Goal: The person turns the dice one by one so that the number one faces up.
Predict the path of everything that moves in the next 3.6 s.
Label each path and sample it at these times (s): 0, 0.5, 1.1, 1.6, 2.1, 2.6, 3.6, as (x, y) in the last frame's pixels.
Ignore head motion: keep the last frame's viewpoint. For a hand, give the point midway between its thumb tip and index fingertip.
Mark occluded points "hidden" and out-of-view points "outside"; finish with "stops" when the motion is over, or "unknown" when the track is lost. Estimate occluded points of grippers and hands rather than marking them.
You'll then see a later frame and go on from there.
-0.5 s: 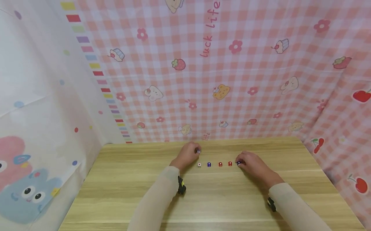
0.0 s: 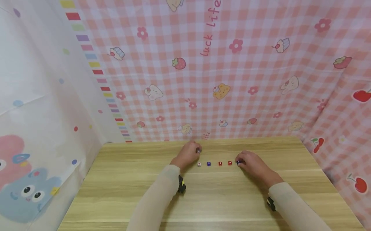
small purple die: (198, 151) (198, 151) (198, 151) (198, 151) (197, 151) (195, 152) (188, 163)
left hand: (198, 151) (198, 151) (197, 151) (197, 152) (197, 151) (195, 153) (187, 163)

